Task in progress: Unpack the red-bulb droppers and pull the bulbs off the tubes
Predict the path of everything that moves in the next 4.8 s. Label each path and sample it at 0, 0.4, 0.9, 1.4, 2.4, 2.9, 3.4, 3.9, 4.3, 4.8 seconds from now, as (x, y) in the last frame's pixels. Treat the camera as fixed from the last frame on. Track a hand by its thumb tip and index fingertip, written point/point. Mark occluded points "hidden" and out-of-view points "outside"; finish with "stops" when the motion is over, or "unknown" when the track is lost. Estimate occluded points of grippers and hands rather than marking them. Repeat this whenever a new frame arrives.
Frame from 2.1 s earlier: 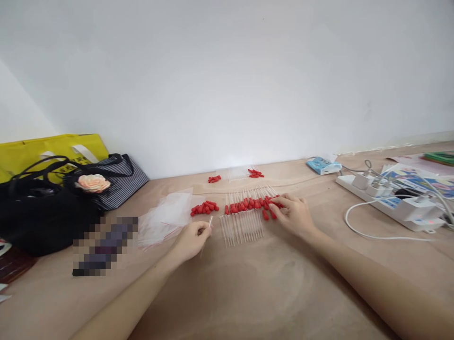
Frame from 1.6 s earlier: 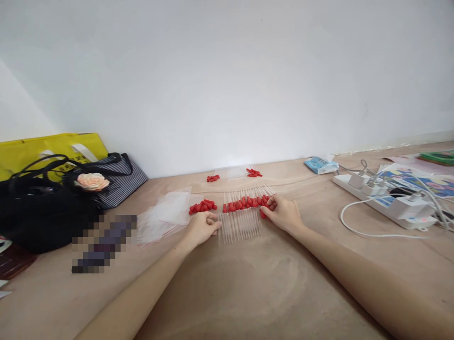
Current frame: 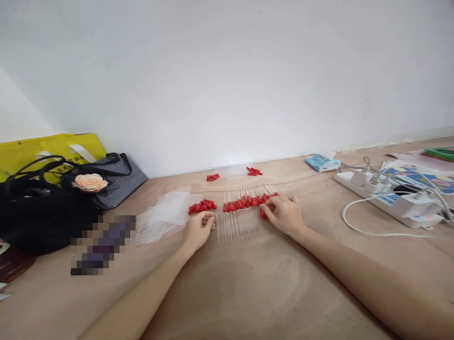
clear dropper tube: hidden hidden (229, 193) (229, 227) (227, 248) (203, 224) (202, 233) (210, 230) (215, 230) hidden
red rubber bulb: hidden (230, 206) (240, 200) (248, 222) (240, 246) (267, 211) (271, 209) hidden hidden hidden
left hand: (215, 219)/(216, 217) (215, 219)/(217, 216) (216, 219)/(216, 217) (212, 218)/(211, 216) (230, 245)/(230, 245) (205, 228)/(208, 228) (208, 222)/(206, 221) (219, 221)/(212, 220) stops
right hand: (264, 206)/(267, 211) (229, 207)/(237, 208) (241, 201)/(243, 205) (253, 223)/(249, 223) (246, 245)/(242, 242) (268, 214)/(263, 213) (273, 206)/(271, 204) (265, 209)/(267, 212) (267, 205)/(268, 211) (240, 208)/(239, 204)

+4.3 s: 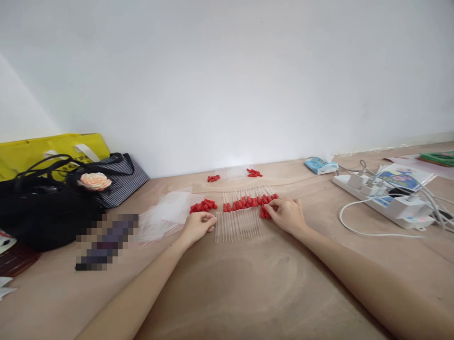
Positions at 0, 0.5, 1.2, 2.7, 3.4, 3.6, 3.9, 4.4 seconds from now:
clear dropper tube: hidden (236, 196) (235, 200) (202, 219) (215, 226) (214, 229) (214, 228) hidden
red rubber bulb: hidden (242, 204) (249, 206) (253, 214) (274, 209) (273, 211) (273, 211) hidden
left hand: (220, 220)/(216, 220) (219, 219)/(215, 221) (214, 213)/(213, 212) (201, 220)/(206, 218) (215, 218)/(215, 214) (217, 217)/(215, 216) (215, 217)/(214, 220) (214, 212)/(214, 221)
right hand: (267, 206)/(268, 211) (240, 208)/(239, 205) (253, 210)/(247, 206) (258, 216)/(253, 213) (277, 206)/(278, 214) (273, 205)/(276, 214) (278, 203)/(279, 212) (270, 200)/(270, 202)

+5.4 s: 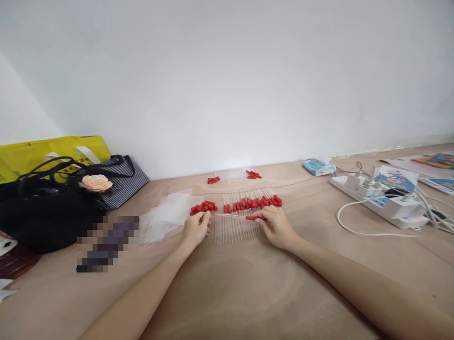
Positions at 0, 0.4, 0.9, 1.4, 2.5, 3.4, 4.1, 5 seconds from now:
clear dropper tube: (233, 216) (227, 234) (228, 244) (224, 239) (217, 228) (214, 229) hidden hidden
red rubber bulb: (252, 218) (242, 232) (240, 243) (250, 236) (271, 210) hidden hidden hidden
clear dropper tube: hidden hidden hidden hidden hidden (272, 186) (235, 218) (232, 235)
red rubber bulb: hidden hidden hidden hidden hidden (279, 191) (254, 217) (245, 234)
left hand: (210, 211)/(211, 218) (234, 235)/(236, 229) (232, 243)/(232, 243) (221, 239)/(222, 240) (217, 220)/(214, 221) (212, 221)/(213, 223) (211, 220)/(211, 224) (232, 233)/(231, 236)
right hand: (258, 219)/(252, 220) (249, 232)/(244, 233) (243, 246)/(242, 245) (253, 239)/(251, 240) (273, 206)/(273, 209) (281, 192)/(281, 196) (260, 219)/(258, 217) (247, 237)/(246, 237)

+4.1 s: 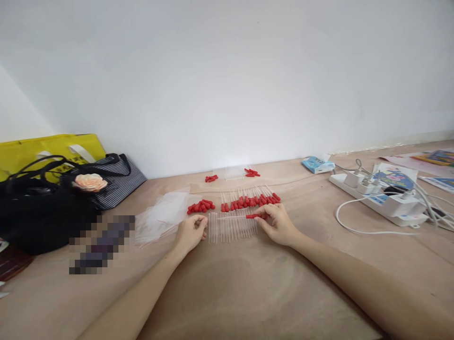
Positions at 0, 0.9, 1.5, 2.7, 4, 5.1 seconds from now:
clear dropper tube: (233, 217) (229, 235) (204, 216) (212, 228) hidden hidden
red rubber bulb: (252, 216) (243, 234) (261, 217) (272, 209) hidden hidden
clear dropper tube: hidden hidden hidden hidden (229, 210) (239, 247)
left hand: (208, 220)/(208, 224) (228, 233)/(228, 236) (203, 221)/(207, 222) (212, 222)/(211, 222) (211, 217)/(213, 219) (227, 252)/(228, 253)
right hand: (258, 218)/(256, 217) (244, 237)/(243, 237) (265, 217)/(264, 220) (271, 204)/(272, 208) (247, 206)/(249, 215) (248, 247)/(247, 246)

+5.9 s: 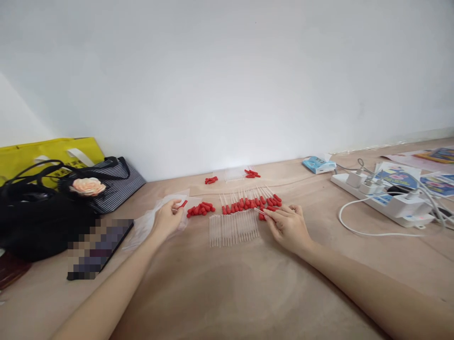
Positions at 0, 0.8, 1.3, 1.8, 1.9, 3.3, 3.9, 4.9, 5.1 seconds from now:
clear dropper tube: (261, 212) (257, 224) hidden hidden hidden hidden hidden hidden hidden
clear dropper tube: hidden hidden hidden hidden hidden (227, 226) (226, 246) (206, 230) (205, 238)
red rubber bulb: hidden hidden hidden hidden hidden (242, 228) (238, 246) (273, 200) (275, 200)
left hand: (182, 209)/(183, 203) (215, 247)/(211, 236) (216, 246)/(212, 234) (217, 246)/(213, 235) (218, 246)/(213, 235) (220, 233)/(223, 223) (224, 246)/(227, 247) (208, 225)/(203, 224) (210, 223)/(205, 223)
right hand: (269, 217)/(262, 215) (256, 222)/(258, 221) (252, 236)/(254, 214) (258, 234)/(258, 214) (259, 233)/(259, 214) (249, 233)/(248, 232) (241, 248)/(239, 248) (274, 203)/(273, 202) (272, 203)/(274, 204)

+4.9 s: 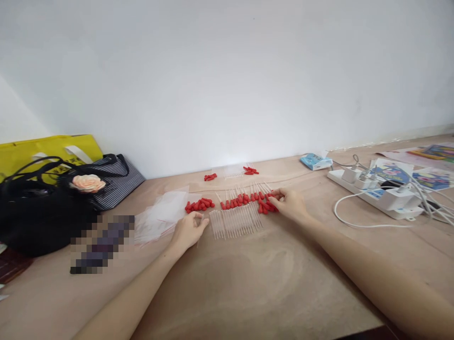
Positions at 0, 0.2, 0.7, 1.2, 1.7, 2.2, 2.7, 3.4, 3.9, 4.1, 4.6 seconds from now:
clear dropper tube: hidden hidden hidden hidden (263, 181) (254, 191) (225, 225) (225, 243) (214, 233) (197, 213) (208, 225)
red rubber bulb: hidden hidden hidden (273, 193) (272, 189) (266, 197) (245, 227) (236, 242) (245, 234) (261, 200) (273, 195)
left hand: (208, 219)/(203, 219) (210, 218)/(205, 218) (209, 220)/(209, 223) (208, 221)/(208, 222) (220, 248)/(210, 216) (213, 238)/(209, 213) (211, 228)/(213, 216) (225, 241)/(226, 243) (213, 234)/(216, 235) (195, 218)/(200, 216) (198, 226)/(204, 216)
right hand: (272, 198)/(271, 198) (270, 199)/(272, 199) (280, 191)/(279, 194) (271, 193)/(279, 197) (272, 192)/(275, 197) (265, 202)/(267, 208) (247, 230)/(245, 226) (239, 244)/(240, 243) (249, 236)/(246, 237) (266, 200)/(261, 198) (276, 198)/(279, 198)

